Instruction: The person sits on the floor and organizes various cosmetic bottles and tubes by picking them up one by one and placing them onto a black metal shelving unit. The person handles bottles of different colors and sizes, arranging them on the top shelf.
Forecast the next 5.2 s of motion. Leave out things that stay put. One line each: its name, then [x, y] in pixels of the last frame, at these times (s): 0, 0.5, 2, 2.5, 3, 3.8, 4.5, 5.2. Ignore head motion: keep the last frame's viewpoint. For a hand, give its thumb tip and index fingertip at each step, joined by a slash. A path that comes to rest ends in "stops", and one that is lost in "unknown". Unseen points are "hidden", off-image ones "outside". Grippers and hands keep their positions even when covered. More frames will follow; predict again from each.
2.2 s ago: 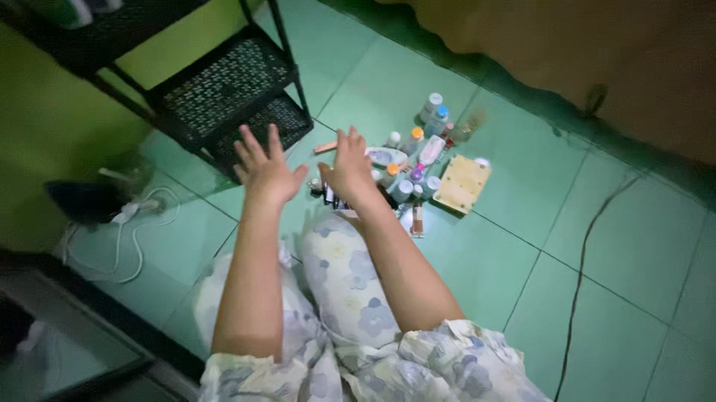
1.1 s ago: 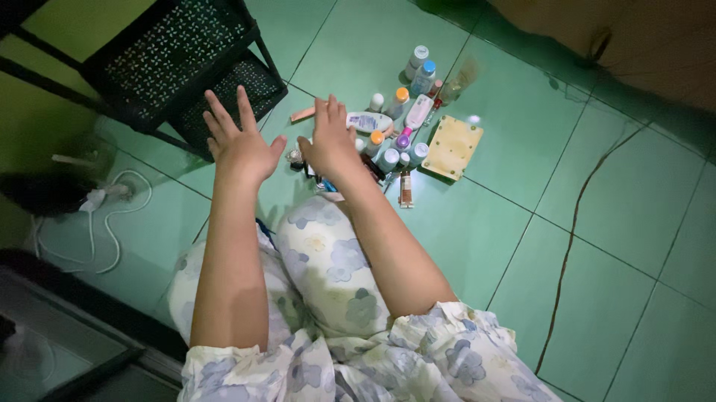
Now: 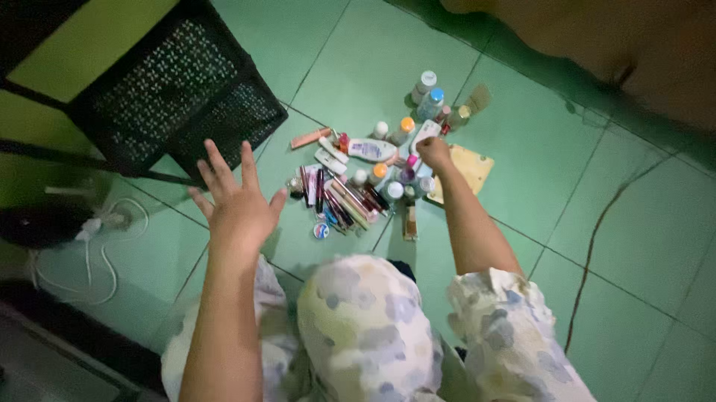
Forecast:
white lotion bottle with blue label: [371, 148] [371, 154] [143, 210] [150, 224] [148, 207] outside outside outside
left hand: [284, 192]/[242, 142] [289, 199]/[250, 148] [218, 194]/[202, 150] [250, 201]/[237, 169] [241, 195]/[226, 177] [232, 203]/[172, 172] stops
right hand: [414, 145]/[418, 146] [385, 154]/[390, 148] [226, 116]/[205, 74] [215, 120]/[209, 109] [201, 134]/[191, 117] outside outside outside

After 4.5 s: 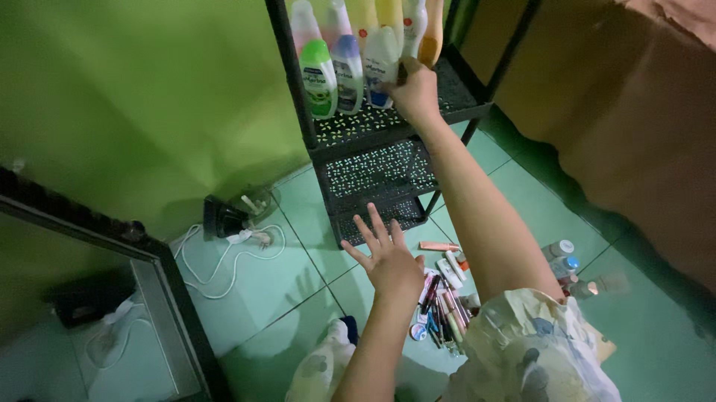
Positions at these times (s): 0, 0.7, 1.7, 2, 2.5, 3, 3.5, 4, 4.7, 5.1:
left hand: [420, 260]/[391, 222] [417, 261]/[388, 222] [416, 259]/[390, 210] [421, 263]/[400, 208] [413, 259]/[396, 206] [418, 262]/[398, 208] [417, 261]/[400, 209] [424, 264]/[406, 210] [458, 266]/[446, 214] [468, 268]/[464, 220]
right hand: [381, 86]/[395, 65] [369, 88]/[386, 70] [481, 244]/[517, 211] [453, 265]/[490, 233] [428, 266]/[465, 231] [431, 266]/[464, 231] [430, 267]/[465, 234] [442, 267]/[472, 235] [488, 273]/[512, 250] [490, 273]/[511, 250]

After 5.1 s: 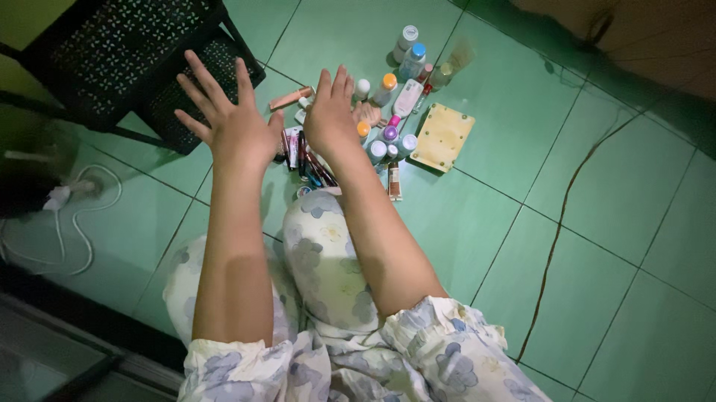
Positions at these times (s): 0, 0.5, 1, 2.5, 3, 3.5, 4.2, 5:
white bottle with pink cap: [407, 99] [407, 99] [407, 99] [407, 99] [407, 99] [406, 96] [405, 44] [107, 97]
left hand: [277, 114]/[235, 57] [260, 115]/[204, 57] [228, 126]/[164, 69] [267, 122]/[220, 63] [268, 122]/[221, 65] [257, 135]/[211, 78] [276, 126]/[225, 75] [202, 115]/[148, 85]
right hand: [316, 108]/[328, 70] [269, 116]/[288, 77] [328, 94]/[343, 58] [401, 144]/[406, 135] [396, 146]/[410, 141] [385, 125]/[392, 119] [418, 54]/[415, 46] [177, 111]/[156, 71]

